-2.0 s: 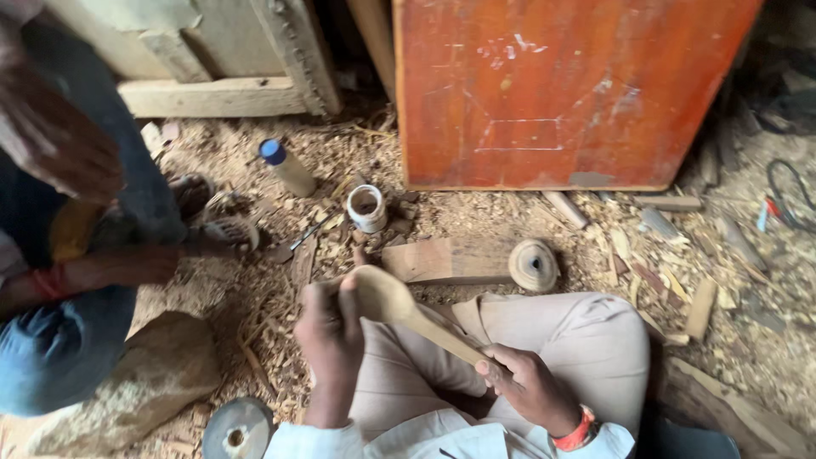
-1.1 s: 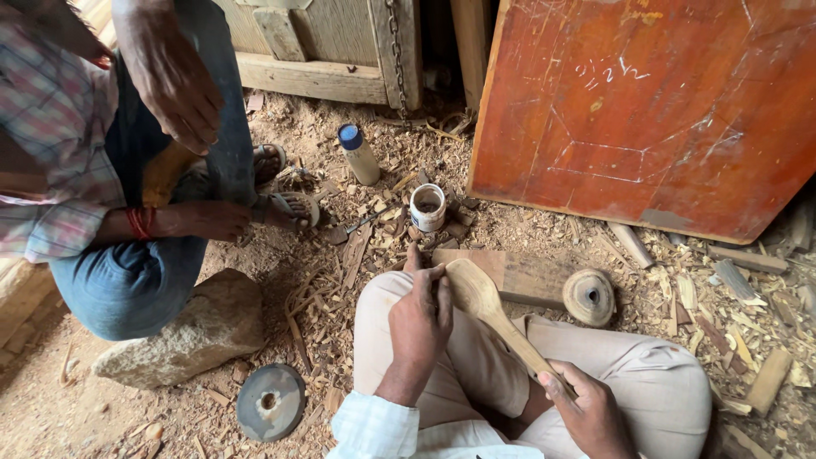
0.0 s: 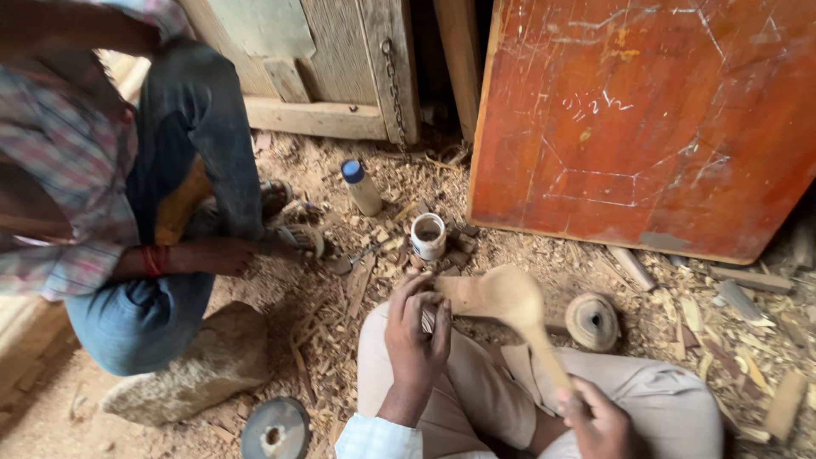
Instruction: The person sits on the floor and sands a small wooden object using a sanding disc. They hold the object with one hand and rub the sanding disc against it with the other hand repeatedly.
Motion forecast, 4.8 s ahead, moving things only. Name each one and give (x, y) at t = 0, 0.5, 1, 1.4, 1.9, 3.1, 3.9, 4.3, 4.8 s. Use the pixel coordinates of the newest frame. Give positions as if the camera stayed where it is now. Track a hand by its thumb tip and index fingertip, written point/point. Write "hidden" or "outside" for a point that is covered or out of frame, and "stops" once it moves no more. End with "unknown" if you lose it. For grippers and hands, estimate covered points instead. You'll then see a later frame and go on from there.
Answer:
wooden spoon: (532, 326) (560, 314) (561, 316) (539, 296) (472, 247) (74, 183) hidden hidden hidden
left hand: (443, 307)/(435, 300) (448, 257)/(373, 219) (462, 322)/(451, 300) (471, 338)/(476, 318) (451, 335)/(461, 331) (509, 347)/(529, 346) (448, 342)/(466, 339) (545, 354)/(557, 343) (616, 403)/(627, 405)
right hand: (568, 401)/(564, 383) (582, 382)/(578, 372) (578, 397)/(579, 373) (549, 376)/(549, 362) (460, 346)/(461, 322) (585, 299)/(582, 279) (783, 394)/(773, 364) outside outside

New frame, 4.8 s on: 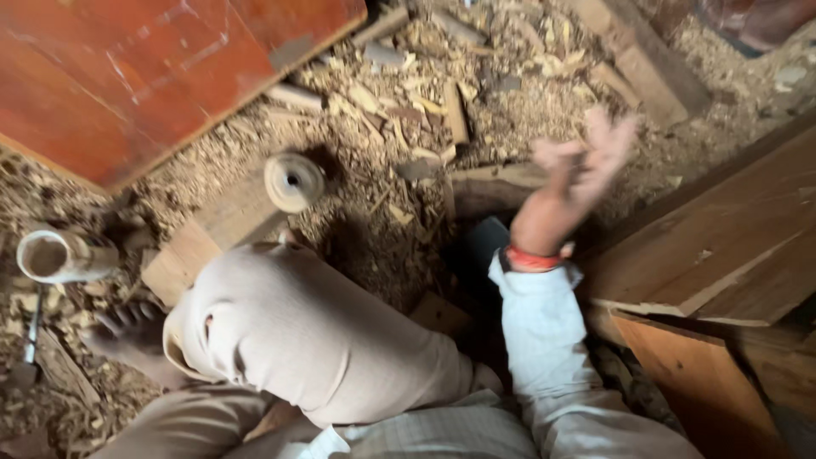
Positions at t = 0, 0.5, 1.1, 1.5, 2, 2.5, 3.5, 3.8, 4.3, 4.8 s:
tan and dark green sanding disc: (293, 181) (293, 181) (293, 181) (293, 181) (293, 181) (264, 173) (305, 97) (175, 242) (181, 245) (197, 254)
left hand: (282, 276)/(301, 262) (195, 303)/(212, 291) outside outside (49, 252)/(58, 239) (81, 245)/(88, 232) (124, 225)/(140, 211) (127, 243)/(161, 221) (145, 233)/(145, 216) (192, 252)/(181, 226)
right hand: (576, 145)/(639, 121) (489, 166)/(487, 146) (420, 174)/(410, 148) (373, 172)/(374, 157) (265, 186)/(261, 134) (272, 182)/(231, 162) (291, 131)/(285, 122) (176, 238)/(174, 244) (172, 262)/(188, 202) (179, 279)/(187, 221)

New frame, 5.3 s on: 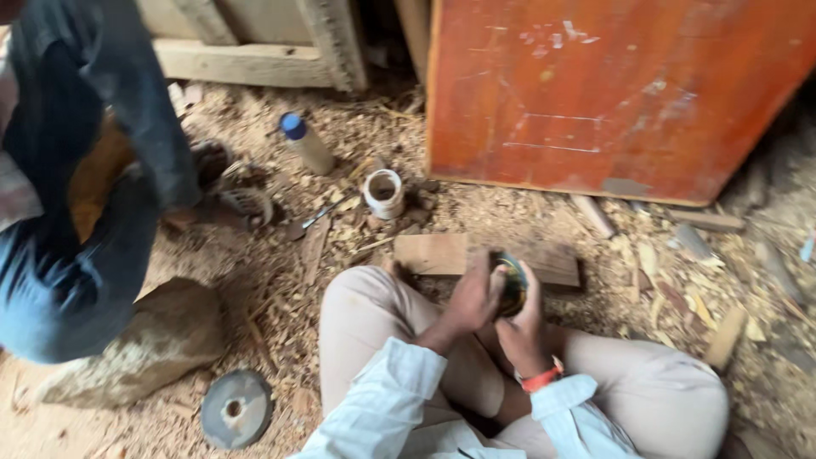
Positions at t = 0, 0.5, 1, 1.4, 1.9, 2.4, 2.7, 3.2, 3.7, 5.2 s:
wooden spoon: hidden outside outside outside outside (535, 190) (541, 228) (513, 247) (516, 220) (522, 230)
tan and dark green sanding disc: (507, 283) (509, 283) (577, 286) (570, 295) (593, 295) outside (783, 365) (559, 273) (528, 240) (567, 268)
left hand: (500, 270)/(495, 250) (497, 253)/(492, 252) (372, 239)/(361, 218) (69, 237)/outside outside (520, 215)/(511, 198) (537, 252)/(538, 244) (513, 278)/(498, 289) (514, 256)/(487, 223) (556, 308)/(583, 268)
right hand: (493, 305)/(519, 262) (495, 299)/(520, 270) (580, 280)/(582, 266) (558, 264)/(553, 248) (610, 288)/(600, 273) outside outside (551, 272)/(570, 250) (523, 247)/(534, 228) (593, 250)/(563, 242)

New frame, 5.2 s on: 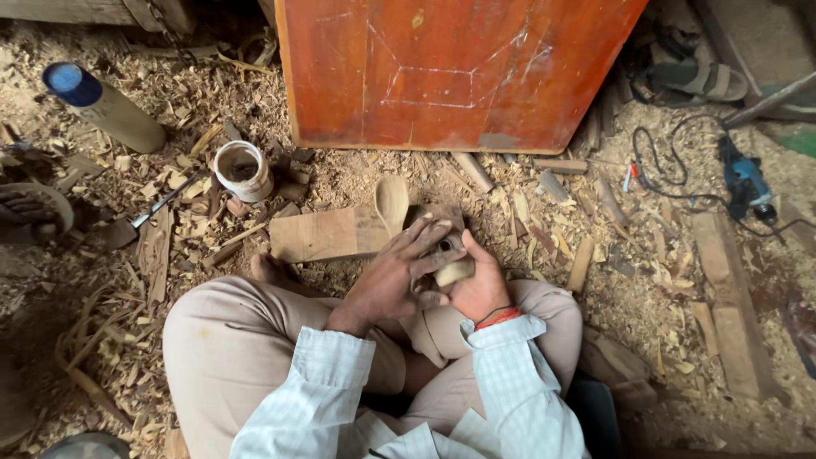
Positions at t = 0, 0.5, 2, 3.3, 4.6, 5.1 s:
wooden spoon: (393, 217) (393, 217) (399, 229) (406, 226) (402, 200) (405, 204)
tan and dark green sanding disc: (446, 252) (428, 241) (419, 245) (420, 243) (413, 215) (412, 220)
left hand: (442, 299)/(463, 254) (412, 232)/(423, 242) (402, 251)/(391, 241) (404, 256)/(396, 249) (401, 242)/(391, 220) (402, 236)/(396, 220)
right hand: (467, 229)/(438, 224) (421, 257)/(442, 216) (417, 227)/(407, 210) (422, 241)/(409, 220) (405, 232)/(405, 220) (402, 235)/(401, 221)

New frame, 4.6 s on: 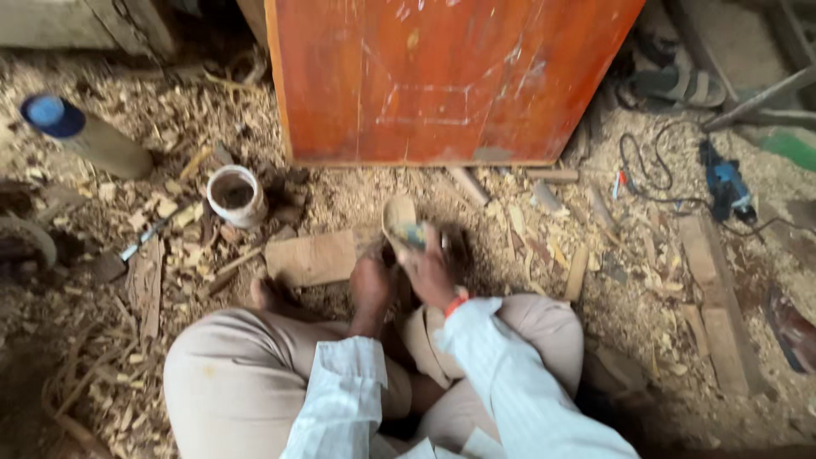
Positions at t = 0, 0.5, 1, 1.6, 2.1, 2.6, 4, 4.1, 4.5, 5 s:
tan and dark green sanding disc: (411, 237) (410, 242) (406, 224) (405, 220) (409, 224) (407, 239) (411, 241) (413, 237) (419, 227) (423, 222)
left hand: (399, 265)/(388, 243) (401, 259)/(393, 243) (401, 257)/(393, 244) (401, 252)/(393, 245) (403, 254)/(396, 244) (402, 256)/(394, 247) (399, 257)/(395, 249) (400, 260)/(395, 251) (401, 270)/(395, 260) (404, 264)/(390, 245)
right hand: (403, 255)/(402, 242) (400, 258)/(399, 243) (396, 249)/(394, 229) (396, 246)/(394, 227) (395, 241)/(394, 222) (394, 246)/(389, 226) (402, 252)/(398, 236) (407, 255)/(401, 241) (414, 255)/(404, 237) (421, 242)/(409, 228)

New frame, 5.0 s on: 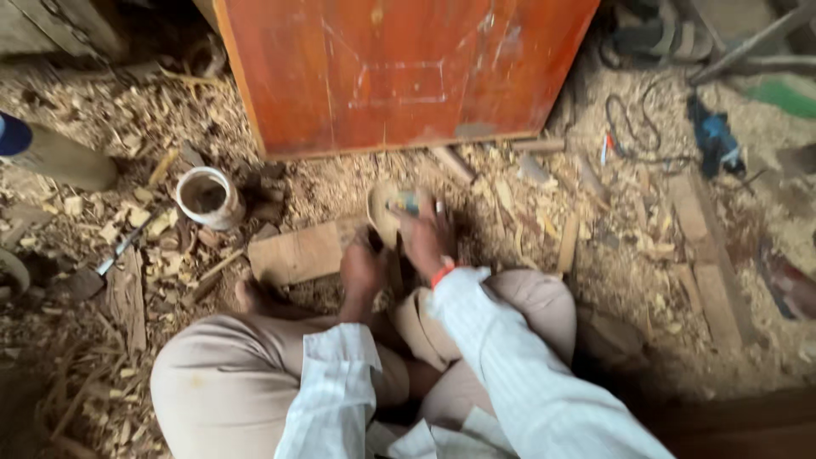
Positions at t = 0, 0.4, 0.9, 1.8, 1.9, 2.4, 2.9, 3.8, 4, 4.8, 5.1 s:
wooden spoon: (384, 217) (386, 220) (384, 213) (386, 220) (383, 221) (378, 198) (387, 220) (384, 200) (387, 207) stops
tan and dark green sanding disc: (403, 203) (406, 212) (404, 197) (400, 203) (401, 224) (386, 206) (394, 243) (389, 210) (393, 222) (391, 201) (400, 220)
right hand: (403, 223)/(390, 210) (406, 220)/(392, 206) (415, 221)/(395, 206) (409, 216)/(400, 198) (404, 226)/(400, 212) (389, 243)/(387, 222) (388, 238)/(378, 224) (386, 231)/(380, 211) (383, 230)/(375, 211) (396, 234)/(382, 215) (408, 232)/(392, 217)

